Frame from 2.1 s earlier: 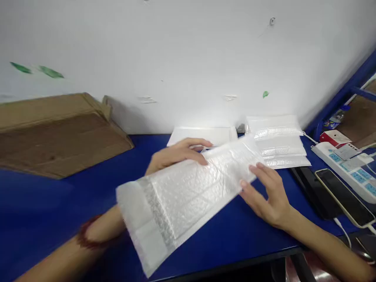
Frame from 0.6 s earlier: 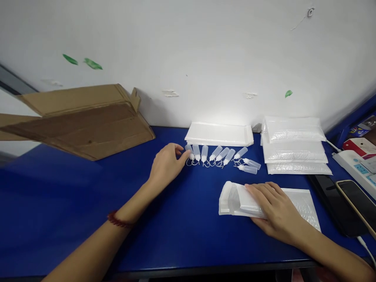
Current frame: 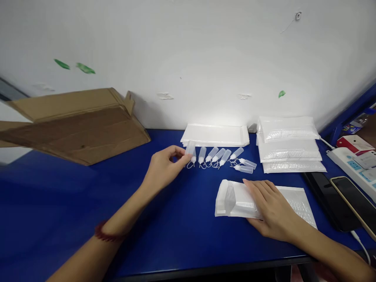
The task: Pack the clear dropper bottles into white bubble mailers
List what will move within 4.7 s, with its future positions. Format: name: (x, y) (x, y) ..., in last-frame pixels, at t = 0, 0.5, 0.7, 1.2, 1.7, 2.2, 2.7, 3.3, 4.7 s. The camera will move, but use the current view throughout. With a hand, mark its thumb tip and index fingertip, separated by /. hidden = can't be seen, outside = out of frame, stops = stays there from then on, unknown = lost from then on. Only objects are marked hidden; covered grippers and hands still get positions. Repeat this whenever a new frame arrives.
clear dropper bottle: (193, 156) (193, 156) (193, 154) (193, 151) (225, 196) hidden hidden hidden hidden
clear dropper bottle: (202, 154) (202, 154) (202, 154) (202, 154) (202, 154) (202, 154) (204, 153) (220, 190) hidden
left hand: (192, 157)/(189, 162) (221, 186)/(225, 185) (193, 156)/(191, 159) (192, 157)/(191, 160) (224, 201)/(225, 199) (206, 169)/(208, 167) (197, 160)/(193, 161) (211, 189)/(207, 197) (228, 193)/(220, 201)
right hand: (250, 210)/(243, 182) (249, 213)/(242, 183) (249, 212)/(242, 185) (250, 207)/(243, 182) (248, 209)/(239, 186) (249, 209)/(241, 185) (250, 207)/(243, 184) (249, 205)/(244, 181) (243, 212)/(236, 204)

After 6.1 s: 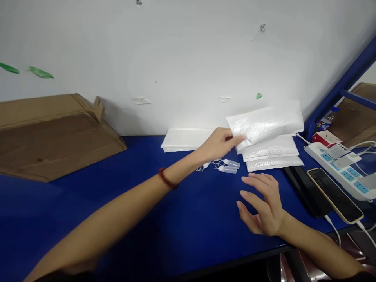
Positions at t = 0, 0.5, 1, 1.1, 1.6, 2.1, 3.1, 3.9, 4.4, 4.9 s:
white bubble mailer: (191, 139) (191, 139) (199, 137) (197, 138) (203, 146) (201, 200) (240, 194) (251, 192) stops
left hand: (245, 137)/(231, 150) (240, 127)/(238, 132) (205, 145)/(207, 140) (205, 143)/(208, 139) (192, 141)/(200, 144) (195, 169)/(208, 159) (214, 192)/(208, 200) (193, 164)/(187, 170) (210, 167)/(211, 170) (202, 163)/(195, 168)
right hand: (244, 200)/(241, 196) (242, 187)/(239, 177) (236, 191)/(232, 178) (237, 189)/(233, 177) (236, 192)/(252, 155) (237, 196)/(221, 185) (239, 210)/(223, 183) (241, 204)/(230, 178) (240, 201)/(231, 176) (241, 202)/(231, 176)

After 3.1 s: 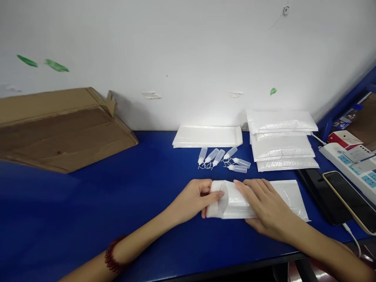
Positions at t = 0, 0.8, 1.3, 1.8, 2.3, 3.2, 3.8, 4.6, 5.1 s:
white bubble mailer: (257, 200) (267, 197) (267, 195) (267, 196) (264, 199) (273, 197) (272, 197) (265, 206) (259, 197)
clear dropper bottle: (219, 157) (219, 157) (219, 157) (219, 157) (219, 157) (217, 182) hidden hidden hidden
left hand: (225, 192)/(218, 200) (203, 163)/(197, 169) (222, 167)/(222, 169) (211, 161)/(204, 166) (224, 194)/(218, 201) (211, 185)/(207, 190) (225, 182)/(227, 187) (233, 201)/(223, 200) (224, 193)/(223, 192)
right hand: (250, 212)/(235, 184) (252, 205)/(240, 179) (251, 203)/(242, 176) (251, 203)/(242, 176) (249, 208)/(236, 182) (253, 201)/(244, 174) (251, 204)/(241, 177) (245, 216)/(233, 191) (241, 212)/(227, 199)

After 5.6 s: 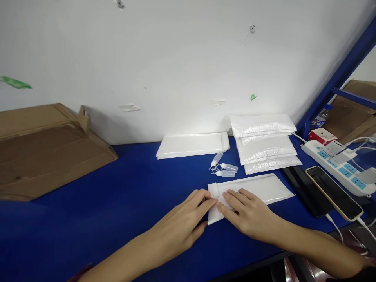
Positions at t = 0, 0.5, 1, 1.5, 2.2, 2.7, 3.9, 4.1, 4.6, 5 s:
white bubble mailer: (249, 197) (261, 155) (264, 117) stops
white bubble mailer: (193, 144) (193, 144) (193, 144) (195, 145) (193, 145) (195, 224) (255, 202) (255, 196) stops
clear dropper bottle: (217, 159) (217, 159) (217, 159) (217, 159) (217, 159) (217, 159) (217, 159) (217, 159) (217, 157) (204, 187)
left hand: (202, 216)/(219, 205) (225, 160)/(214, 177) (240, 117)/(237, 122) (205, 154)/(205, 144) (202, 147)/(203, 148) (189, 183)/(197, 183) (226, 193)/(225, 202) (218, 171)/(214, 186) (214, 165)/(209, 169) (199, 191)/(192, 196)
right hand: (229, 210)/(218, 204) (246, 216)/(233, 210) (242, 200)/(236, 194) (234, 207)/(227, 199) (237, 202)/(229, 193) (237, 192)/(242, 167) (235, 215)/(225, 181) (239, 202)/(230, 178) (240, 199)/(233, 178) (238, 202)/(231, 178)

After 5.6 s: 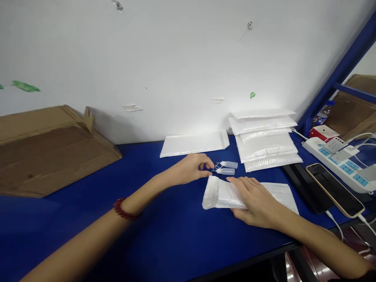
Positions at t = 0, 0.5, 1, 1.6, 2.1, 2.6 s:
white bubble mailer: (251, 197) (252, 198) (254, 191) (259, 201) (260, 199) (257, 193)
clear dropper bottle: (229, 164) (229, 164) (229, 164) (229, 164) (229, 164) (222, 161)
clear dropper bottle: (226, 171) (224, 167) (199, 169) (220, 197) hidden hidden
left hand: (212, 172)/(214, 169) (217, 172)/(217, 175) (198, 170)/(193, 180) (216, 198)/(218, 205) (223, 188)/(223, 197) (211, 164)/(208, 169)
right hand: (236, 206)/(227, 181) (237, 209)/(225, 185) (238, 199)/(229, 178) (236, 212)/(223, 188) (237, 210)/(225, 184) (243, 203)/(233, 172)

